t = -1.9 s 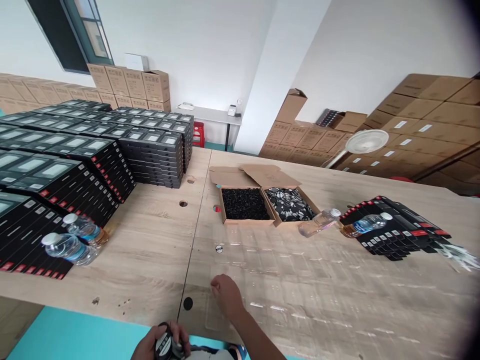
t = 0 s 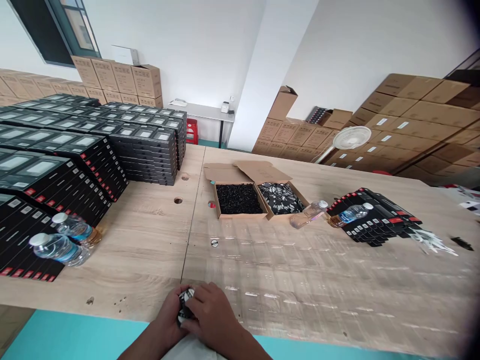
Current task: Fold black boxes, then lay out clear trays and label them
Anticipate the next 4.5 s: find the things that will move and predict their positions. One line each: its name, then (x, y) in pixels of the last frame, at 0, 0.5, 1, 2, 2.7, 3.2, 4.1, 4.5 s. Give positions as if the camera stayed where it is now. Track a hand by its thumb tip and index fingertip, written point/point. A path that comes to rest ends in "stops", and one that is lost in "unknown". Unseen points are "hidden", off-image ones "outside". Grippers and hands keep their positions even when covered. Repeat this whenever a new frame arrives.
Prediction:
bunch of round black-and-white labels: (185, 305) (188, 289) (187, 300) (157, 318) (169, 317) (177, 318) (184, 295) (192, 320)
round black-and-white label: hidden (186, 266) (186, 266) (216, 250) (232, 242) stops
left hand: (195, 284)/(191, 289) (195, 272)/(194, 275) (195, 278)/(195, 282) (164, 302)/(163, 307) (181, 296)/(183, 298) (189, 294)/(186, 306) (197, 278)/(192, 285) (209, 300)/(204, 317)
right hand: (182, 321)/(188, 311) (192, 294)/(192, 299) (191, 295)/(193, 299) (215, 250)/(211, 252) (213, 298)/(211, 296) (214, 302)/(212, 297) (213, 298)/(214, 299) (204, 307)/(210, 312)

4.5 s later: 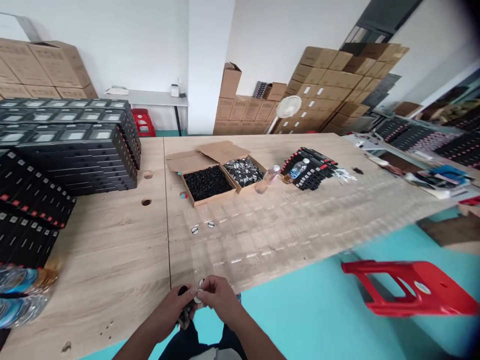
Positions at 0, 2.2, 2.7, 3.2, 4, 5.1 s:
bunch of round black-and-white labels: (186, 309) hidden hidden (205, 322) (222, 275) (216, 262)
round black-and-white label: hidden hidden hidden (273, 350) (290, 267) (275, 228)

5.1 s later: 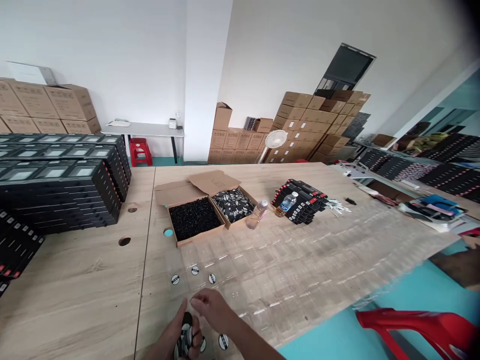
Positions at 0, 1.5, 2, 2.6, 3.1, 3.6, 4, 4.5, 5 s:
bunch of round black-and-white labels: (185, 335) (193, 310) (195, 318) (192, 319) (186, 315) (191, 307) (206, 316) (221, 336) (229, 337)
round black-and-white label: hidden hidden hidden hidden hidden hidden (207, 305) (226, 321) (244, 338)
left hand: (191, 294)/(196, 332) (195, 290)/(196, 296) (197, 295)/(202, 299) (198, 295)/(199, 302) (192, 307)/(193, 300) (200, 294)/(196, 293) (217, 297)/(214, 299) (235, 321)/(231, 318) (239, 325)/(234, 318)
right hand: (195, 303)/(193, 309) (199, 316)/(195, 317) (194, 324)/(192, 310) (214, 292)/(211, 285) (228, 264)/(226, 261) (229, 264)/(229, 264) (213, 301)/(215, 301) (236, 320)/(234, 324) (265, 332)/(261, 330)

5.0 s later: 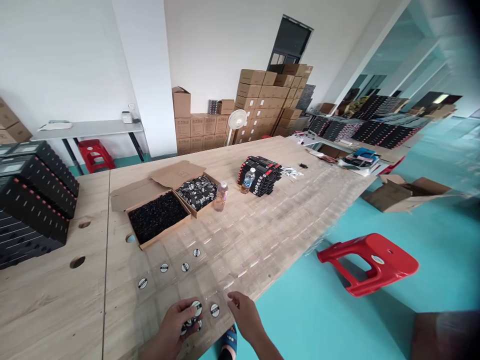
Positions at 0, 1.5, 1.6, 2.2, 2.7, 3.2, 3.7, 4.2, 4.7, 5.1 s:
bunch of round black-and-white labels: (191, 318) (223, 308) (229, 306) (231, 291) (210, 283) (228, 263) (239, 259) (235, 255) (240, 255) (247, 262)
round black-and-white label: (197, 307) (232, 299) (232, 299) (232, 299) (232, 299) hidden hidden hidden hidden hidden
round black-and-white label: hidden hidden hidden (230, 269) (212, 249) stops
round black-and-white label: hidden hidden hidden hidden hidden (219, 259) (223, 236) stops
round black-and-white label: hidden hidden hidden hidden hidden hidden hidden (230, 245) (235, 232) (235, 232)
left hand: (198, 304)/(197, 299) (231, 299)/(228, 293) (235, 296)/(230, 289) (236, 281)/(231, 277) (216, 271)/(209, 270) (229, 249)/(228, 257) (240, 248)/(234, 247) (238, 243)/(234, 244) (243, 246)/(237, 248) (250, 254)/(245, 252)
right hand: (226, 300)/(224, 299) (256, 282)/(256, 288) (258, 283)/(256, 284) (236, 262)/(238, 267) (219, 259)/(218, 261) (227, 250)/(226, 254) (231, 232)/(232, 235) (236, 235)/(237, 241) (242, 237)/(244, 242) (258, 255)/(262, 257)

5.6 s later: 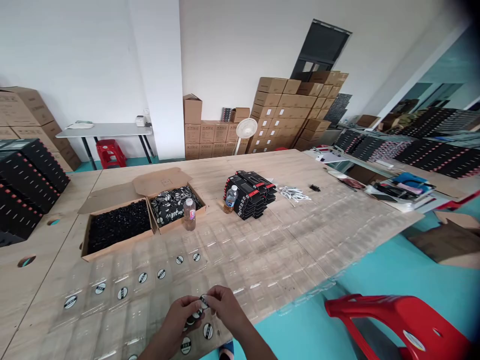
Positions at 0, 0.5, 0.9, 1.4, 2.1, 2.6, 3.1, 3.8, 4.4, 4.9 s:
bunch of round black-and-white labels: (194, 316) (206, 310) (223, 307) (246, 300) (231, 295) (220, 282) (232, 266) (243, 263) (253, 267) (258, 275)
round black-and-white label: (204, 301) (229, 324) stops
round black-and-white label: hidden (212, 302) (241, 301) (250, 307) stops
round black-and-white label: hidden hidden hidden (248, 290) (263, 303) stops
round black-and-white label: hidden hidden hidden hidden hidden (221, 274) (217, 254) stops
round black-and-white label: hidden hidden hidden hidden hidden hidden (226, 263) (229, 248) stops
round black-and-white label: hidden hidden hidden hidden hidden hidden hidden (238, 259) (247, 250) (247, 250)
round black-and-white label: hidden hidden hidden hidden hidden hidden hidden hidden (247, 260) (274, 291)
left hand: (202, 299)/(201, 300) (215, 302)/(212, 299) (230, 300)/(229, 294) (250, 286)/(246, 286) (237, 285)/(231, 279) (222, 268)/(220, 268) (234, 256)/(228, 256) (245, 251)/(241, 253) (257, 255)/(253, 258) (264, 266)/(258, 266)
right hand: (206, 296)/(208, 301) (224, 297)/(225, 305) (244, 292)/(242, 297) (251, 288)/(250, 292) (255, 286)/(258, 293) (224, 261)/(225, 266) (232, 254)/(233, 257) (245, 250)/(247, 255) (253, 257)/(255, 262) (280, 281)/(287, 287)

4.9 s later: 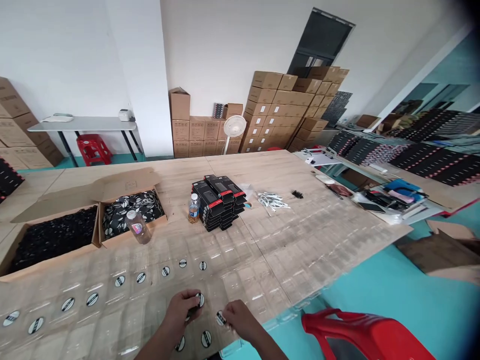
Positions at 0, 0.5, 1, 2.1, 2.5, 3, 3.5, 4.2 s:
bunch of round black-and-white labels: (194, 305) (201, 307) (204, 300) (240, 333) (225, 348) (236, 325) (254, 289) (261, 296)
round black-and-white label: (221, 318) (224, 327) stops
round black-and-white label: hidden (213, 289) (216, 262) stops
round black-and-white label: hidden hidden (204, 292) (233, 310) (244, 317) (244, 317) (244, 317) hidden
round black-and-white label: hidden hidden hidden (243, 313) (262, 310) (265, 311) (269, 313) (269, 313)
round black-and-white label: hidden hidden hidden hidden hidden (237, 310) (234, 256) (237, 255)
round black-and-white label: hidden hidden hidden hidden hidden hidden (253, 279) (253, 256)
left hand: (202, 294)/(200, 291) (208, 288)/(210, 291) (212, 290)/(210, 286) (249, 318)/(246, 322) (238, 339)/(236, 335) (245, 313)/(240, 318) (254, 274)/(255, 285) (261, 282)/(256, 279)
right hand: (222, 310)/(228, 320) (216, 282)/(216, 287) (220, 275)/(218, 279) (244, 310)/(245, 326) (267, 313)/(261, 306) (240, 306)/(241, 318) (249, 260)/(255, 267) (254, 248)/(250, 248)

